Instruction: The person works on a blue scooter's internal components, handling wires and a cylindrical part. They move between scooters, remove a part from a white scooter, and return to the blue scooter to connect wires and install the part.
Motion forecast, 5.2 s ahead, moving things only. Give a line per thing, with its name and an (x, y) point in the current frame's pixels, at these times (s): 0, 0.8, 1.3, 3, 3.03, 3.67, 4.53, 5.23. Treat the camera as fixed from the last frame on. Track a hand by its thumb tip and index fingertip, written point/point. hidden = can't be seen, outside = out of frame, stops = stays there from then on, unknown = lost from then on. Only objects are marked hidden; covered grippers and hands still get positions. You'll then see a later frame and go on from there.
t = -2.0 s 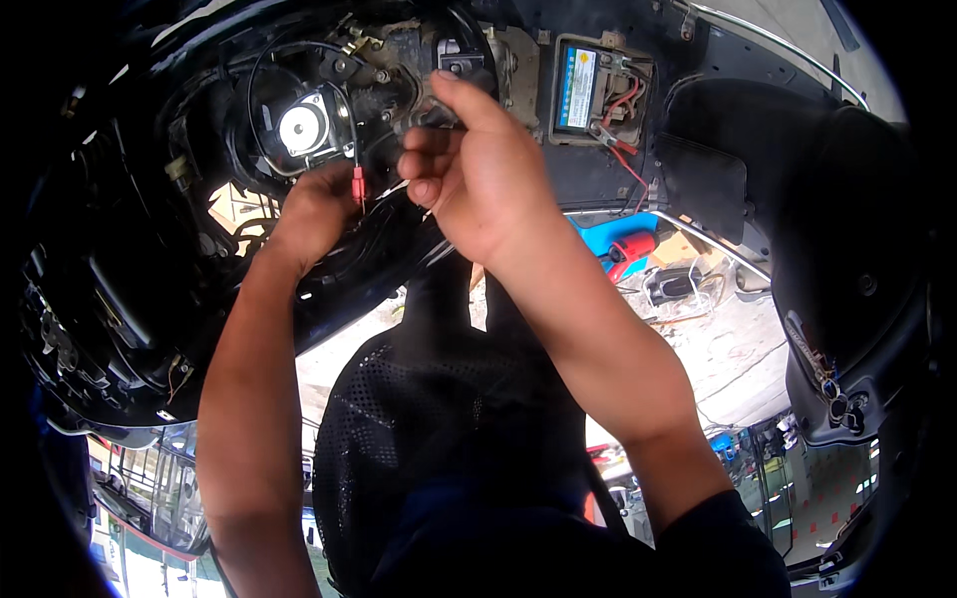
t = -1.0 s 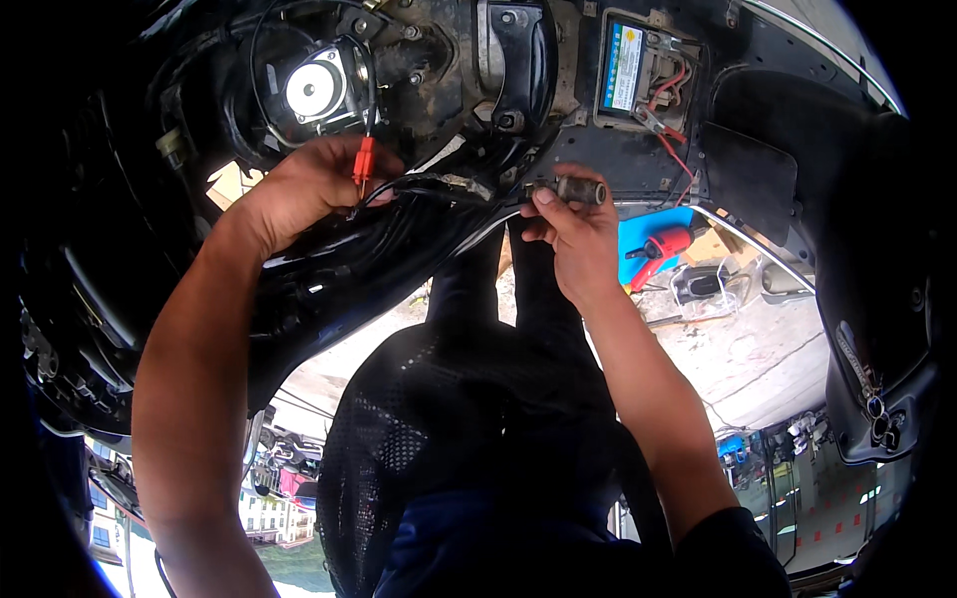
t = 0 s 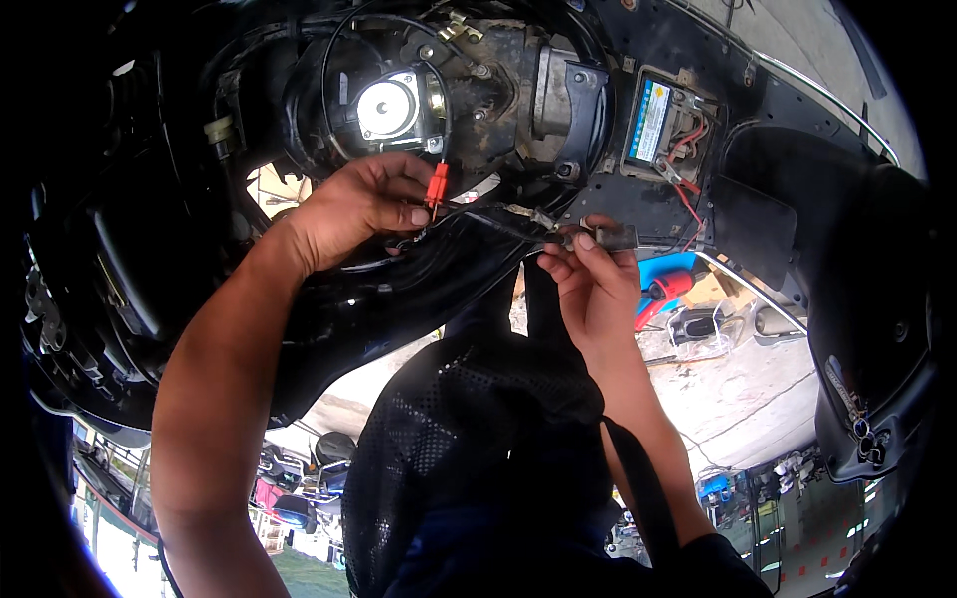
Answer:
black ignition cable with cylindrical spark plug cap: (526, 224) (355, 166) (385, 146) (536, 165) (539, 165) (517, 217) (494, 224) hidden
left hand: (431, 215)/(440, 185) (386, 162)/(389, 172) (388, 148)/(387, 194) (431, 224)/(435, 192) (431, 222)/(434, 193) (424, 217)/(433, 205) (419, 224)/(424, 207) (374, 203)/(384, 191)
right hand: (581, 243)/(594, 217) (359, 13)/(403, 10) (357, 55)/(383, 22) (610, 156)/(598, 126) (609, 160)/(605, 133) (560, 241)/(599, 231) (544, 229)/(594, 188) (564, 324)/(565, 323)

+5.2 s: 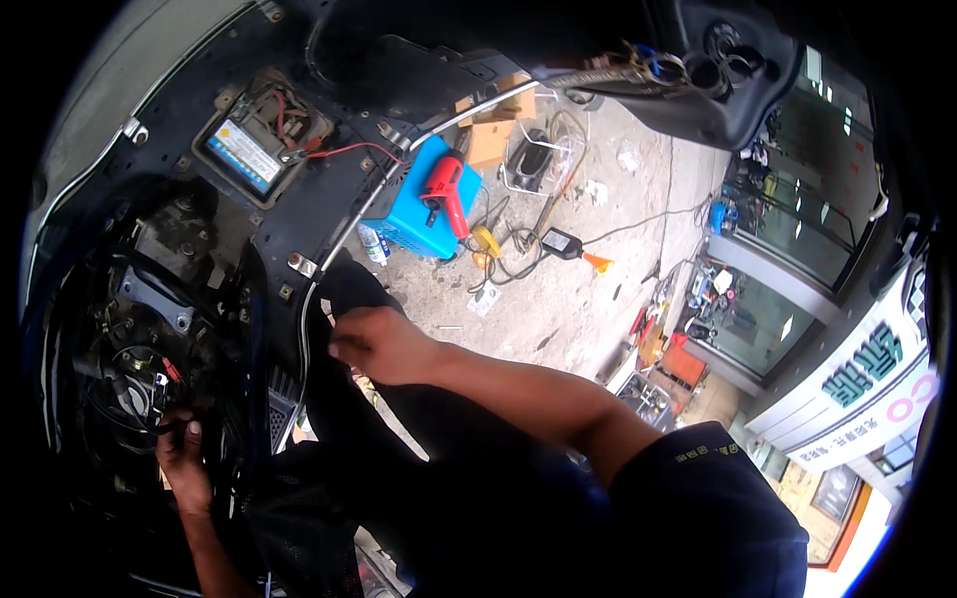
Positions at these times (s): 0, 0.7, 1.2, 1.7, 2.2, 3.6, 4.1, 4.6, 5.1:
roll of black electrical tape: hidden hidden hidden hidden hidden (316, 412) (373, 502) (453, 552) (438, 508)
left hand: (194, 425)/(191, 413) (153, 391)/(156, 409) (423, 571)/(388, 564) (603, 385)/(590, 361) (634, 366)/(635, 354) (325, 414)/(312, 408) (390, 502)/(376, 503) (469, 544)/(457, 546) (459, 532)/(437, 524)
right hand: (336, 353)/(342, 347) (521, 342)/(517, 346) (566, 363)/(565, 364) (620, 428)/(628, 408) (629, 349)/(619, 336) (520, 365)/(519, 363) (473, 465)/(469, 458) (469, 561)/(458, 550) (458, 517)/(435, 501)

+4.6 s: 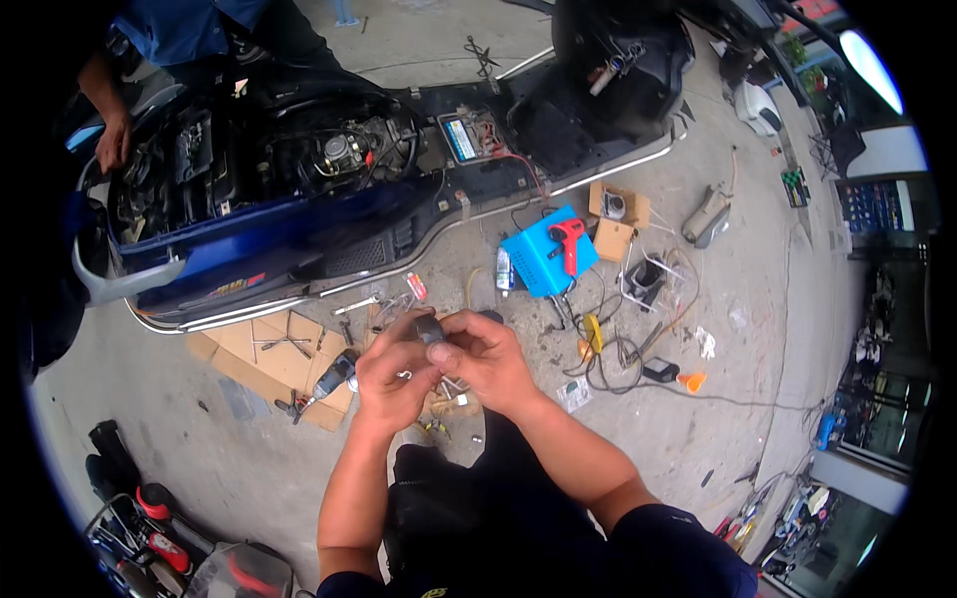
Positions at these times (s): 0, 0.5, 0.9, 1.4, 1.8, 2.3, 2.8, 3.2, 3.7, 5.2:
roll of black electrical tape: (429, 330) (472, 192) (419, 157) (372, 140) (362, 143) (381, 171) (384, 180) (373, 173) (356, 170) (353, 108)
left hand: (446, 364)/(435, 347) (469, 223)/(461, 206) (403, 172)/(393, 152) (349, 150)/(350, 145) (340, 154)/(337, 153) (335, 179)/(339, 179) (352, 228)/(357, 229) (364, 217)/(363, 226) (354, 217)/(358, 222) (346, 189)/(350, 186)
right hand: (435, 345)/(435, 335) (478, 213)/(471, 204) (417, 184)/(419, 161) (372, 163)/(375, 143) (363, 157)/(364, 142) (373, 180)/(378, 176) (376, 186)/(388, 186) (365, 176)/(368, 178) (353, 171)/(353, 176) (368, 100)/(356, 108)

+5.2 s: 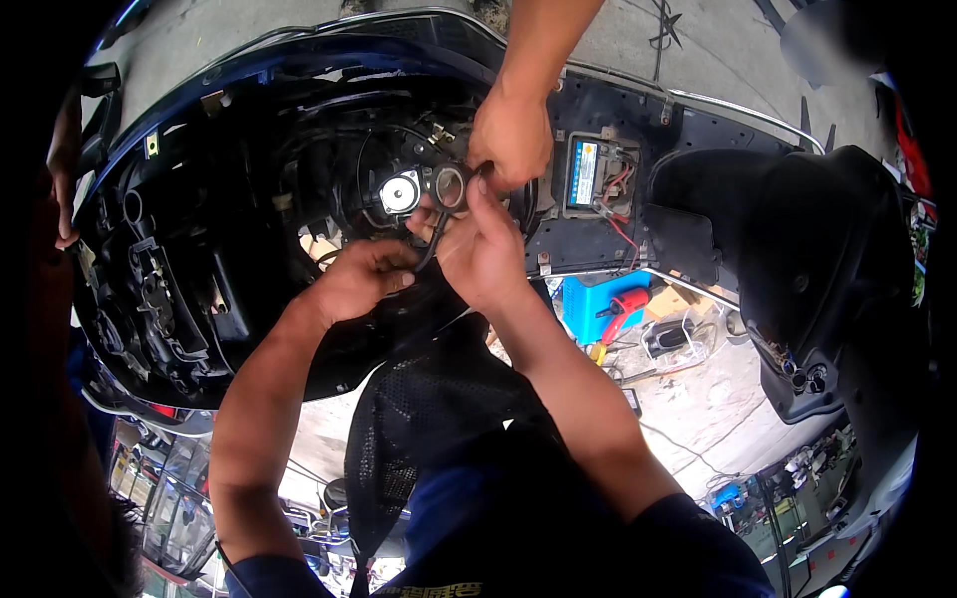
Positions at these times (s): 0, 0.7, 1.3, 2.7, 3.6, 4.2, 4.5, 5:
black ignition cable with cylindrical spark plug cap: (435, 236) (449, 203) (451, 206) (441, 210) (441, 215) (428, 215) (434, 209) (418, 213)
roll of black electrical tape: (449, 187) (421, 261) (432, 268) (442, 276) (424, 286) (408, 286) (401, 297) (412, 271)
left hand: (408, 285)/(414, 266) (390, 268)/(389, 247) (384, 270)/(382, 259) (393, 273)/(401, 290) (398, 284)/(397, 301) (384, 247)/(395, 290) (399, 297)/(391, 269) (373, 259)/(381, 291)
right hand: (480, 181)/(454, 185) (415, 283)/(415, 254) (430, 308)/(433, 284) (436, 288)/(434, 253) (422, 314)/(412, 279) (411, 315)/(408, 273) (413, 349)/(411, 317) (408, 310)/(399, 255)

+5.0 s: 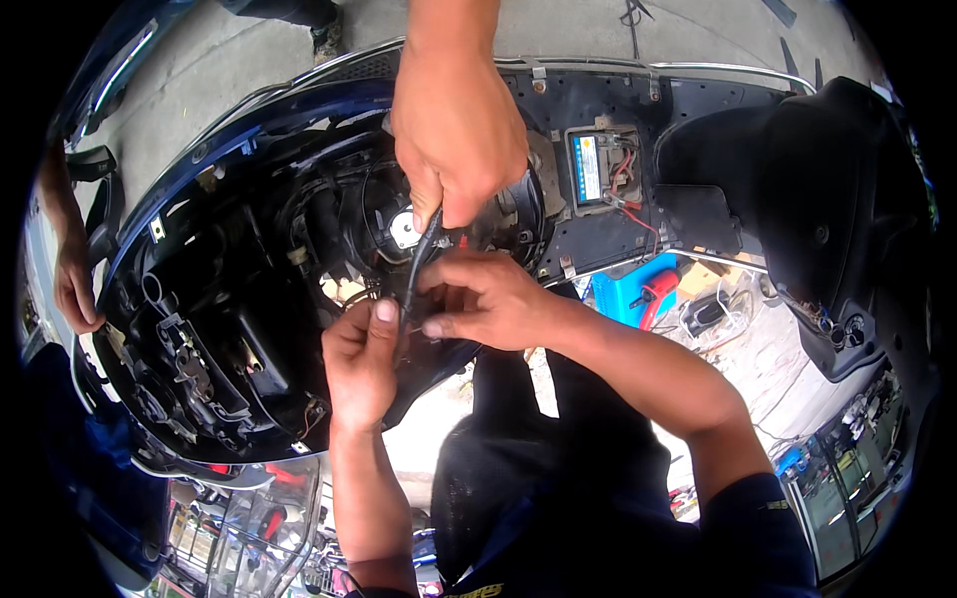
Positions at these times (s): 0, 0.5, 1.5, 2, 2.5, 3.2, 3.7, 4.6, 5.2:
black ignition cable with cylindrical spark plug cap: (423, 250) (415, 237) (402, 257) (394, 245) (387, 256) (375, 244) (389, 251) (402, 239) (396, 252)
roll of black electrical tape: (429, 306) (364, 291) (419, 285) (387, 303) (398, 296) (348, 305) (413, 315) (410, 321) (408, 325)
left hand: (389, 303)/(404, 331) (399, 314)/(396, 320) (377, 290)/(400, 323) (387, 316)/(386, 295) (369, 303)/(391, 329) (376, 317)/(382, 306) (394, 317)/(387, 302) (388, 317)/(390, 312) (395, 315)/(391, 303)
right hand: (433, 344)/(414, 293) (399, 348)/(388, 312) (425, 321)/(414, 283) (402, 347)/(419, 316) (413, 318)/(398, 285) (411, 337)/(395, 291) (420, 348)/(417, 322) (344, 355)/(332, 282) (422, 356)/(418, 322)

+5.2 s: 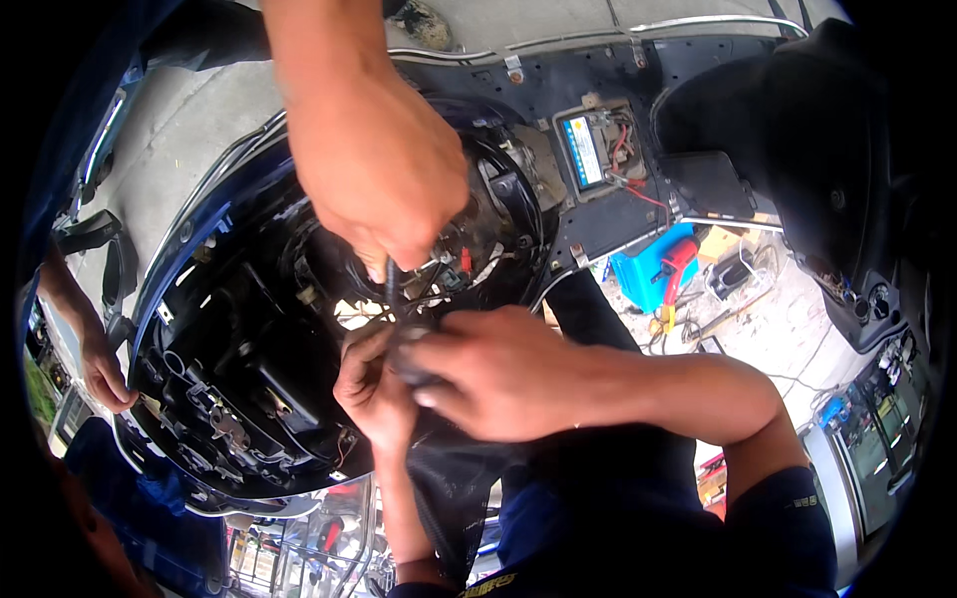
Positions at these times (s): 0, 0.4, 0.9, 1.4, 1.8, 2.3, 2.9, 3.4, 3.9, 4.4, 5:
black ignition cable with cylindrical spark plug cap: (393, 284) (392, 284) (384, 273) (392, 291) (380, 287) (367, 298) (398, 296) (391, 296) (370, 298) (362, 321) (354, 281)
roll of black electrical tape: (414, 356) (416, 317) (356, 312) (431, 311) (405, 329) (368, 356) (426, 307) (414, 309) (340, 325) (395, 315) (324, 304)
left hand: (402, 346)/(397, 334) (374, 310)/(403, 330) (385, 348)/(393, 321) (389, 324)/(404, 327) (368, 309)/(395, 324) (374, 356)/(379, 336) (391, 331)/(395, 323) (357, 299)/(398, 328) (366, 347)/(382, 335) (339, 324)/(387, 350) (346, 333)/(374, 327)
right hand: (431, 385)/(424, 351) (434, 332)/(414, 291) (370, 375)/(373, 343) (435, 347)/(423, 314) (394, 358)/(371, 319) (394, 402)/(387, 364) (431, 352)/(427, 312) (426, 345)/(405, 295) (387, 396)/(361, 356) (420, 343)/(391, 296) (370, 390)/(356, 348)

